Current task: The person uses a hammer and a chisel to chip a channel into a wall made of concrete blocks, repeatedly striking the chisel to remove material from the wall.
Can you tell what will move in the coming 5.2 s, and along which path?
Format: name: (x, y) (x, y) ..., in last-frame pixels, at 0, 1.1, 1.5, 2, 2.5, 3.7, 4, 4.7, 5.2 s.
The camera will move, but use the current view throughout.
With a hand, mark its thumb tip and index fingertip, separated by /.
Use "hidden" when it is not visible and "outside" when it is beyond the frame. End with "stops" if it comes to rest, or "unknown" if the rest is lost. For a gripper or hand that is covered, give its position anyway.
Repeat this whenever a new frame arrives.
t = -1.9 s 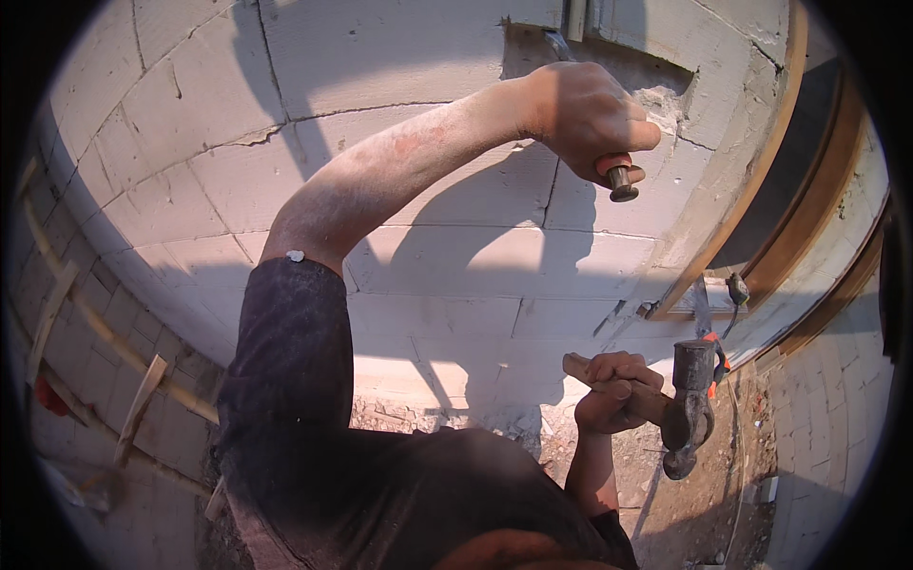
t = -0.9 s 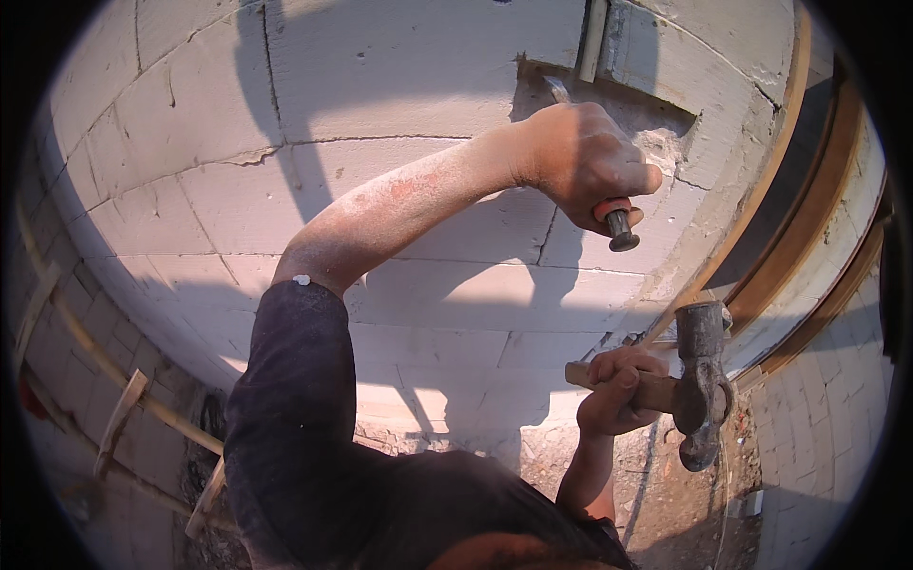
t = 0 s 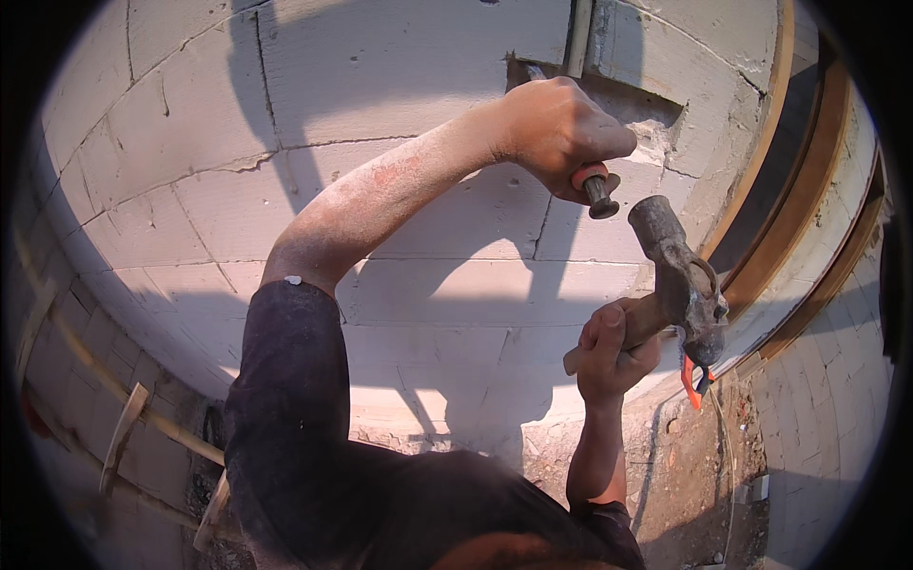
orange-handled chisel: (578, 150) (463, 149) (541, 154) (570, 139) (579, 129) (596, 127) (599, 125) (570, 124) (575, 129)
wooden-handled ball-peen hammer: (656, 309) (626, 441) (637, 434) (610, 452) (585, 327) (541, 185) (550, 185) (436, 254) (457, 224)
left hand: (603, 171)/(588, 148) (457, 119)/(463, 118) (557, 127)/(543, 131) (588, 111)/(580, 124) (603, 109)/(600, 123) (608, 112)/(612, 129) (610, 111)/(613, 128) (591, 104)/(595, 117) (591, 109)/(595, 124)
right hand: (613, 312)/(602, 331) (615, 436)/(604, 448) (629, 430)/(620, 446) (600, 460)/(597, 462) (561, 376)/(601, 350) (525, 257)/(578, 251) (540, 262)/(587, 268) (449, 316)/(503, 302) (463, 292)/(521, 283)

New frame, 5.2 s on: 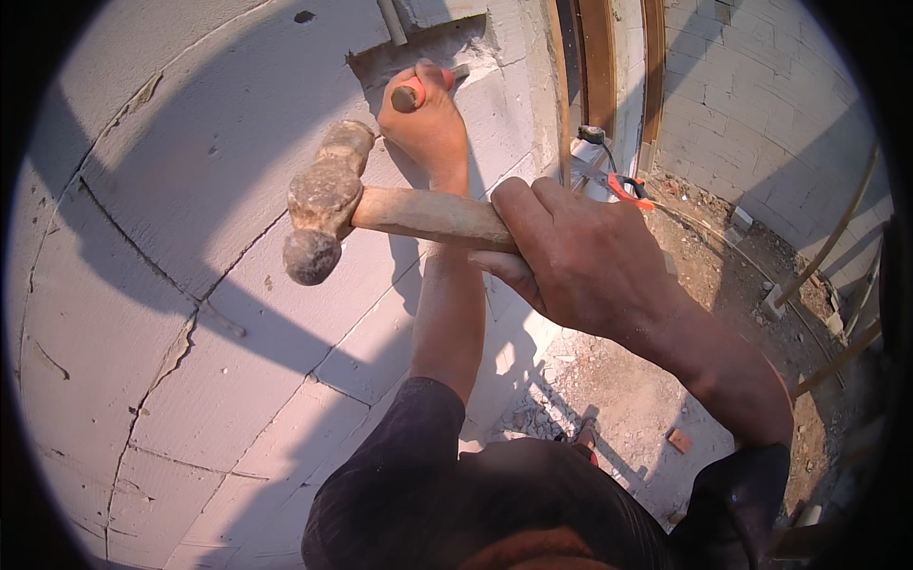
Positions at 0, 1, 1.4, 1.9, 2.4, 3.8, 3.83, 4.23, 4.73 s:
orange-handled chisel: (421, 90) (443, 78) (452, 76) (442, 77) (445, 83) (462, 84) (464, 83) (446, 98) (432, 78)
wooden-handled ball-peen hammer: (428, 217) (450, 186) (466, 111) (455, 121) (448, 184) (492, 151) (491, 136) (556, 144) (462, 221)
left hand: (425, 65)/(432, 75) (465, 41)/(455, 74) (462, 47)/(449, 76) (457, 50)/(446, 69) (468, 47)/(458, 77) (469, 57)/(462, 69) (475, 57)/(469, 69) (458, 75)/(456, 76) (439, 45)/(441, 58)
right hand: (483, 259)/(517, 212) (506, 194)/(536, 160) (493, 169)/(529, 138) (491, 163)/(531, 142) (504, 173)/(540, 154) (534, 199)/(559, 167) (536, 187)/(562, 159) (573, 193)/(599, 169) (520, 266)/(550, 215)

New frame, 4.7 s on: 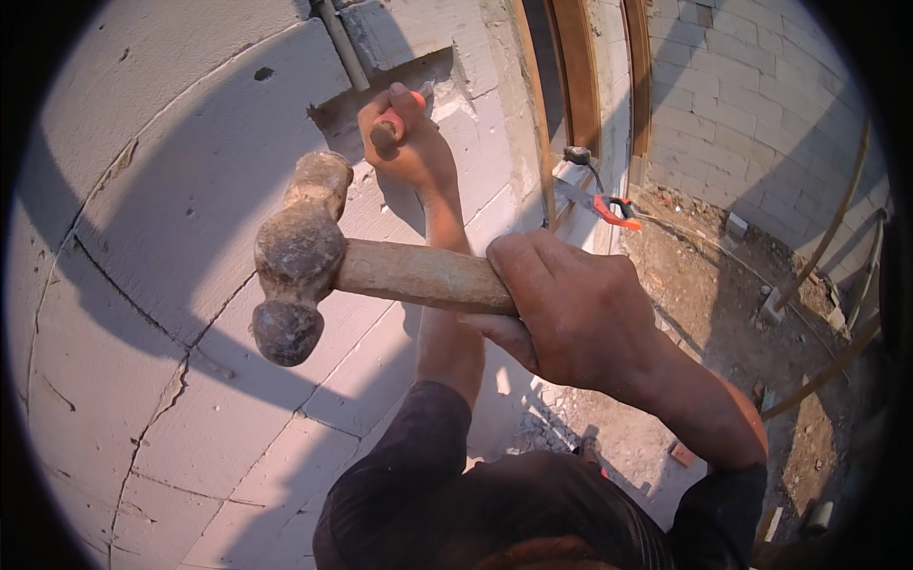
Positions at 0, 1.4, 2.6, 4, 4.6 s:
orange-handled chisel: (398, 120) (419, 116) (412, 101) (519, 54) (525, 29)
wooden-handled ball-peen hammer: (417, 275) (457, 224) (448, 246) (709, 178) (637, 77)
left hand: (402, 86)/(407, 98) (430, 83)/(427, 93) (419, 68)/(424, 80) (537, 55)/(521, 42) (547, 23)/(529, 17)
right hand: (476, 316)/(505, 264) (500, 261)/(535, 230) (494, 249)/(522, 204) (682, 210)/(653, 186) (641, 89)/(617, 116)

